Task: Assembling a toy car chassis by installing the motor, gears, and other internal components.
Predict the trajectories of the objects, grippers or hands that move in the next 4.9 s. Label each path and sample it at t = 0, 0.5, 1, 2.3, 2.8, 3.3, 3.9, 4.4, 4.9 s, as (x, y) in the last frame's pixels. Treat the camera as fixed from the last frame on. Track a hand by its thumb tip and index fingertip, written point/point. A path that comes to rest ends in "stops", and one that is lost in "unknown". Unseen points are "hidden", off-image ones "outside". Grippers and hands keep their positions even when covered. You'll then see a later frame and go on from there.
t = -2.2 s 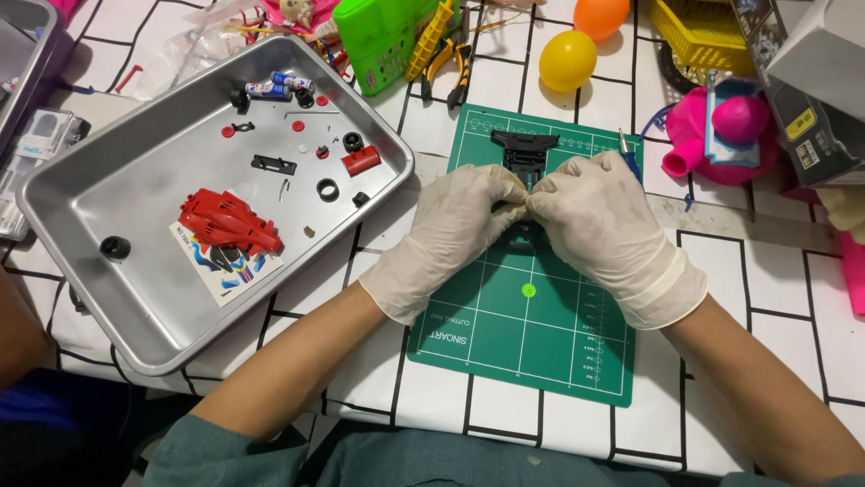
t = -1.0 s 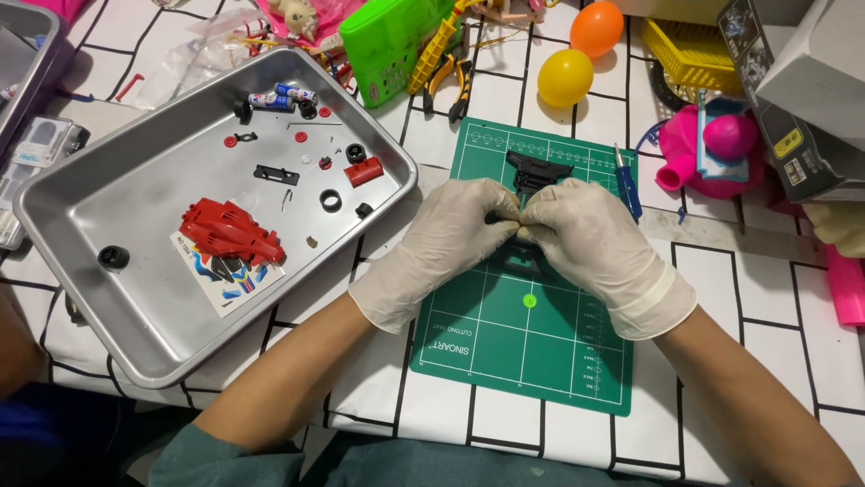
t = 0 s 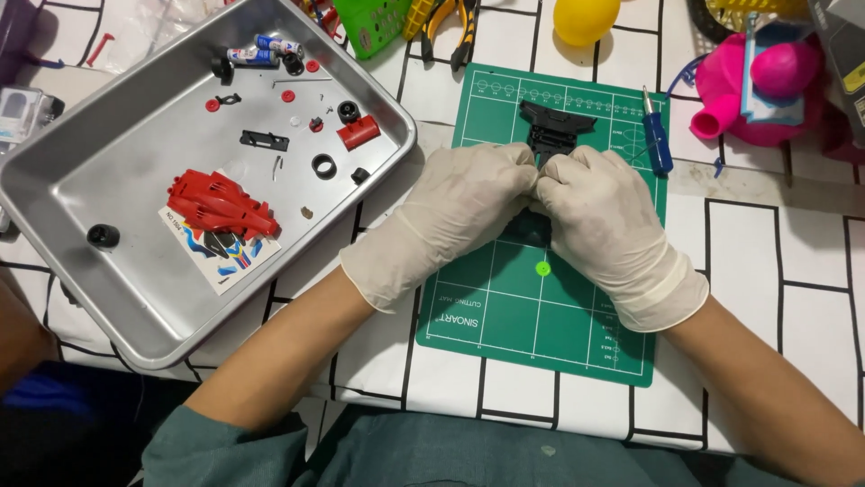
black toy car chassis: (543, 162) (531, 164) (531, 163) (528, 168) (525, 169) (539, 139) (538, 91) (544, 100) (564, 71)
small silver and blue motor: hidden hidden hidden hidden (524, 200) (530, 177) (540, 137) (543, 144) (559, 123)
left hand: (520, 192)/(523, 193) (524, 208)/(527, 187) (524, 201)/(524, 199) (518, 208)/(522, 192) (503, 166)/(492, 132) (548, 177)/(538, 166) (542, 144)/(542, 128) (550, 153)/(549, 136) (555, 145)/(554, 101)
right hand: (547, 188)/(553, 199) (545, 193)/(541, 188) (547, 194)/(550, 195) (541, 198)/(542, 192) (535, 195)/(535, 188) (548, 174)/(549, 164) (557, 158)/(616, 27) (550, 151)/(598, 46) (568, 131)/(623, 24)

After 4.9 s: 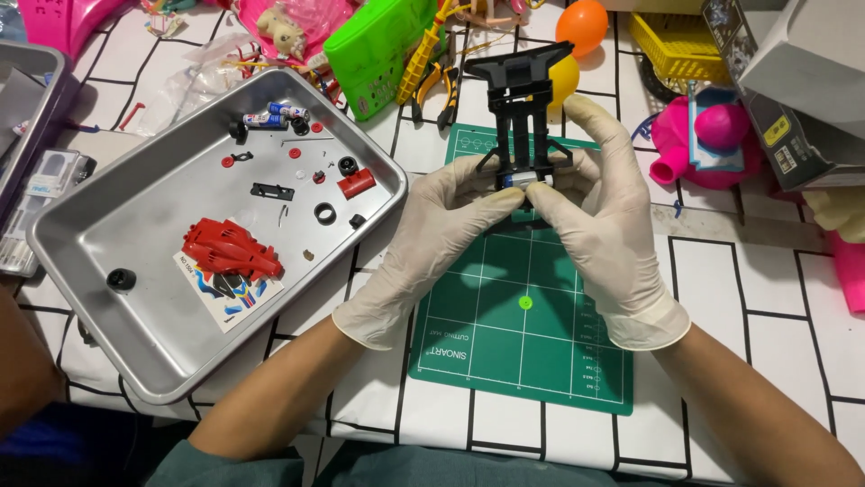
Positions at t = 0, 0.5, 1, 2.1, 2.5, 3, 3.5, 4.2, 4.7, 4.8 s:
black toy car chassis: (522, 138) (519, 156) (513, 152) (522, 156) (525, 157) (518, 154) (516, 158) (524, 162) stops
small silver and blue motor: (520, 179) (513, 197) (514, 192) (516, 195) (518, 198) (515, 191) (517, 194) (514, 203) stops
left hand: (518, 197)/(517, 160) (521, 210)/(504, 199) (505, 188)/(504, 189) (524, 207)/(519, 176) (527, 208)/(522, 181) (521, 201)/(521, 175) (510, 192)/(517, 178) (529, 214)/(521, 184) (535, 226)/(526, 190) (538, 224)/(527, 183)
right hand: (527, 185)/(564, 103) (524, 194)/(559, 111) (516, 202)/(552, 109) (524, 190)/(557, 110) (522, 198)/(554, 111) (519, 198)/(550, 110) (515, 205)/(548, 114) (520, 195)/(556, 109) (516, 201)/(556, 107) (521, 193)/(555, 110)

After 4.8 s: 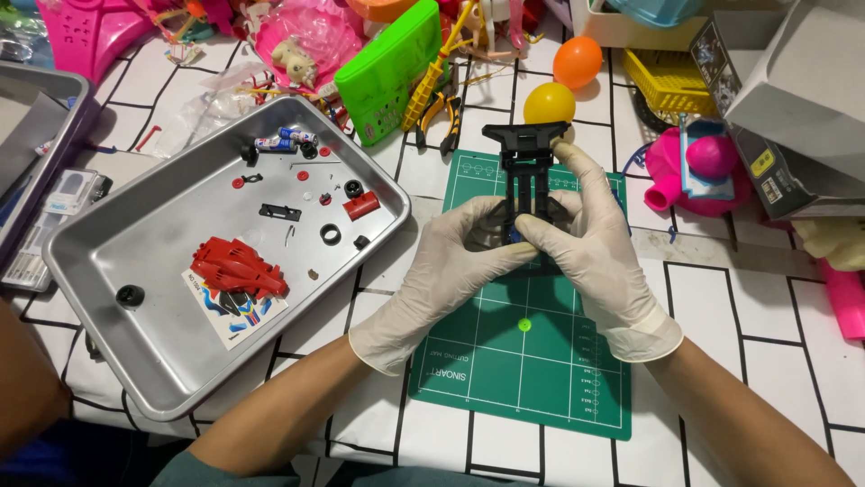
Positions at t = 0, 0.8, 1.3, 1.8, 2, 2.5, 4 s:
black toy car chassis: (527, 195) (524, 192) (514, 191) (506, 229) (506, 237) (509, 246) (512, 245)
small silver and blue motor: (516, 234) (514, 230) (513, 227) (507, 255) (513, 263) (507, 266) (516, 266)
left hand: (537, 249)/(527, 210) (522, 231)/(514, 208) (508, 217)/(506, 201) (508, 246)/(499, 208) (512, 256)/(496, 217) (501, 266)/(482, 230) (516, 254)/(529, 245)
right hand: (521, 220)/(553, 142) (527, 212)/(559, 142) (530, 214)/(551, 144) (605, 269)/(603, 255) (684, 221)/(680, 192) (591, 242)/(600, 215) (577, 248)/(572, 227)

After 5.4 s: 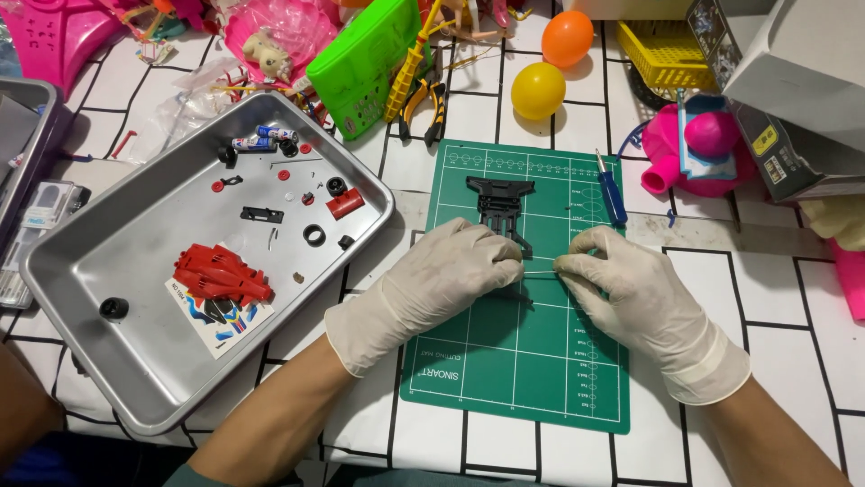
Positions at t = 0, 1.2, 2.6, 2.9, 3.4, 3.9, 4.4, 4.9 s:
black wheel with metal axle: (554, 273) (543, 276) (531, 275) (527, 276) stops
left hand: (503, 269)/(514, 271) (503, 290)/(496, 273) (500, 273)/(509, 275) (502, 273)/(511, 277) (502, 275)/(511, 273) (499, 276)/(505, 270) (497, 279)/(507, 277) (498, 278)/(507, 278)
right hand: (565, 272)/(556, 268) (558, 272)/(546, 267) (547, 266)/(536, 271) (551, 264)/(537, 271) (546, 258)/(536, 268) (547, 276)/(532, 278) (540, 272)/(526, 274) (536, 272)/(523, 277)

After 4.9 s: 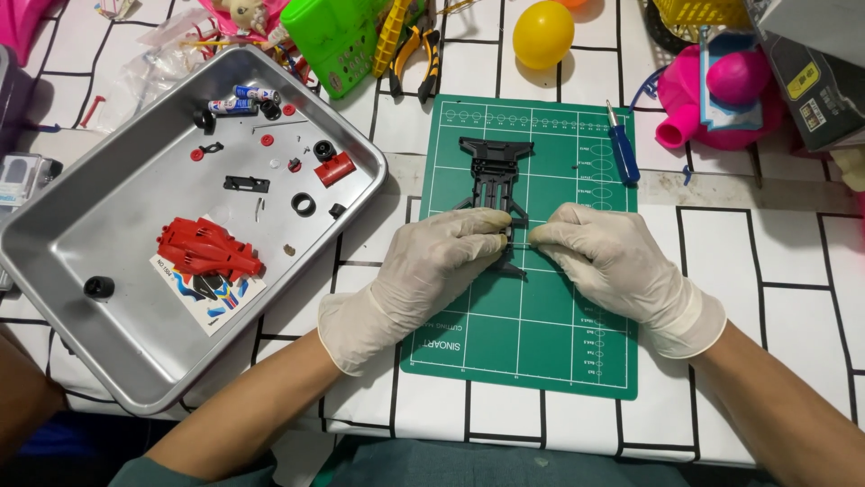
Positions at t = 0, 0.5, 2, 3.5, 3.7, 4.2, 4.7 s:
black toy car chassis: (493, 203) (489, 203) (494, 197) (493, 190) (496, 191) (505, 202) (504, 217)
small silver and blue motor: hidden hidden (488, 219) (483, 229) (482, 231) (491, 241) (488, 254)
black wheel with metal axle: (526, 246) (524, 247) (530, 236) (535, 248) (532, 250) (530, 263) (523, 276)
small green gear: hidden hidden (505, 234) (510, 242) (510, 243) (515, 257) (512, 272)
left hand: (498, 244)/(507, 245) (498, 244)/(507, 244) (486, 218)/(456, 162) (521, 255)/(496, 187) (520, 256)/(497, 189) (521, 269)/(506, 203) (513, 283)/(502, 222)
right hand: (539, 237)/(524, 243) (536, 236)/(521, 239) (545, 228)/(528, 230) (553, 236)/(544, 249) (550, 237)/(542, 247) (546, 258)/(538, 263) (539, 274)/(527, 280)

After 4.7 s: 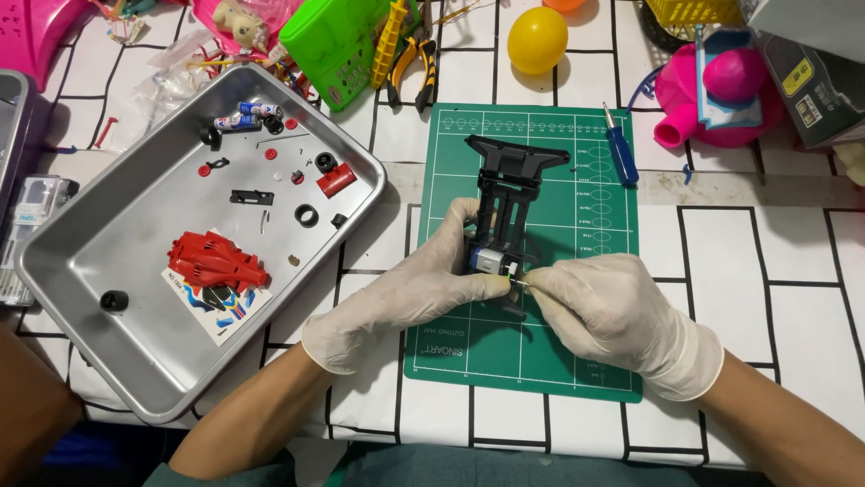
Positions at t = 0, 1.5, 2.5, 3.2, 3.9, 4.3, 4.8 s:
black toy car chassis: (503, 225) (507, 204) (476, 190) (476, 195) (478, 200) (481, 203) (485, 205)
small silver and blue motor: (488, 261) (499, 241) (477, 229) (474, 237) (476, 240) (477, 242) (481, 245)
black wheel with metal axle: (523, 283) (582, 257) (572, 232) (556, 243) (549, 251) (549, 255) (543, 260)
small green gear: (512, 279) (523, 255) (503, 238) (505, 247) (506, 252) stops
left hand: (513, 290)/(501, 229) (511, 283)/(503, 197) (504, 248)/(478, 187) (504, 254)/(488, 194) (505, 257)/(489, 203) (506, 258)/(493, 205) (508, 263)/(493, 211)
right hand: (539, 280)/(528, 286) (545, 259)/(537, 248) (574, 248)/(563, 216) (558, 262)/(555, 224) (549, 270)/(546, 234) (547, 272)/(544, 241) (543, 276)/(540, 245)

